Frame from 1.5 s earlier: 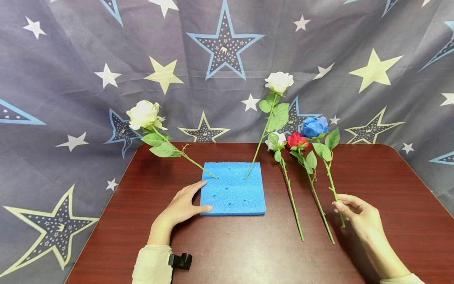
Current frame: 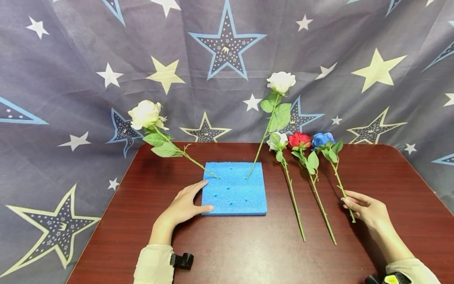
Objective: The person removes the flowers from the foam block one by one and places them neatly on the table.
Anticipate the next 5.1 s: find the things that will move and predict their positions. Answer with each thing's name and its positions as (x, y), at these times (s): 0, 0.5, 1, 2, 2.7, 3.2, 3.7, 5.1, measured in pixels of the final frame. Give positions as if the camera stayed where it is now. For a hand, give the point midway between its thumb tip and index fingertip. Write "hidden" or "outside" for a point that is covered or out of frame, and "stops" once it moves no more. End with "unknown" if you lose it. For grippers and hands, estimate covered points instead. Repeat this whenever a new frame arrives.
right hand: (336, 194) (333, 195) (335, 198) (325, 189) (306, 191) (298, 190) (289, 187) (264, 176)

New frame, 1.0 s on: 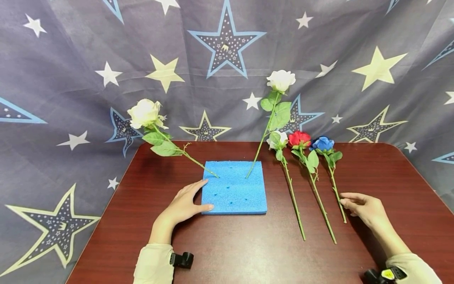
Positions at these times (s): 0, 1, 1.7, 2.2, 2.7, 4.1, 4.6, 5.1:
right hand: (335, 196) (325, 188) (306, 189) (298, 188) (289, 185) (264, 175) (255, 171) (253, 168)

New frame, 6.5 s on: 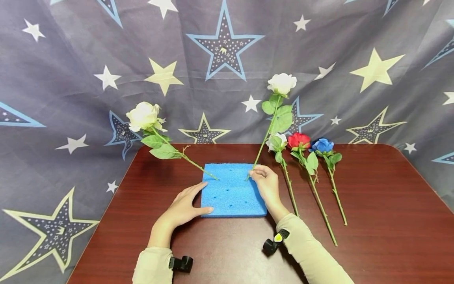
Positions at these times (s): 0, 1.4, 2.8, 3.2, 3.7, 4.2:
white rose: (272, 121) (281, 122) (293, 121) (298, 123) (304, 127) (311, 138)
right hand: (246, 169) (249, 169) (256, 171) (263, 176) (277, 183) (291, 194)

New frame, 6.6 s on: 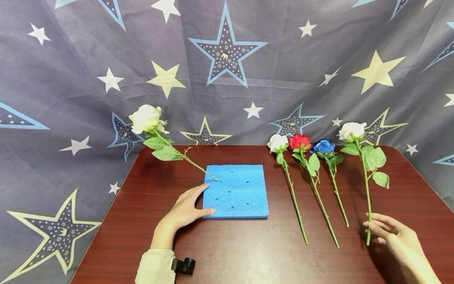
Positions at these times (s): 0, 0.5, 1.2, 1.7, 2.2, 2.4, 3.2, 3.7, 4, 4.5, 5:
white rose: (365, 173) (369, 178) (362, 181) stops
right hand: (359, 218) (366, 221) (363, 219) (363, 221) (364, 221) (363, 220) (349, 202) (322, 197) (308, 194) (278, 190) (253, 187)

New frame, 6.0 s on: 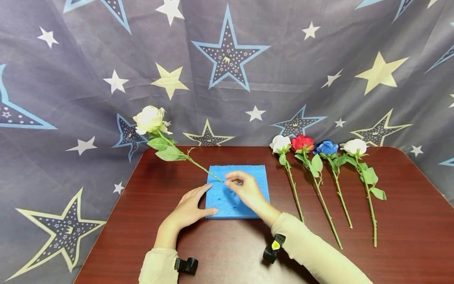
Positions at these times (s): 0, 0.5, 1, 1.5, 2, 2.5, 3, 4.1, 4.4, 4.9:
large cream rose: (172, 145) (172, 145) (172, 145) (172, 145) (171, 146) (176, 146) (177, 148) (170, 147) (178, 146) (190, 149)
right hand: (221, 180) (215, 173) (212, 173) (210, 175) (210, 176) (211, 177) (212, 176) (213, 175) (218, 177) (227, 187)

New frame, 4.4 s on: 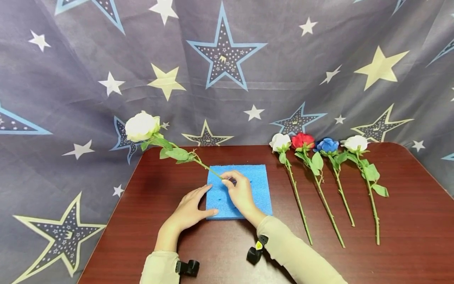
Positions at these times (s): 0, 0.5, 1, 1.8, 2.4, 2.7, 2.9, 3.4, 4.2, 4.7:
large cream rose: (176, 148) (189, 150) (198, 153) (222, 161) (244, 166) (258, 164) (269, 163) (300, 159) (339, 162) (358, 163)
right hand: (217, 178) (227, 187) (236, 197) (259, 211) (283, 216) (295, 216) (305, 216) (329, 216) (360, 219) (375, 221)

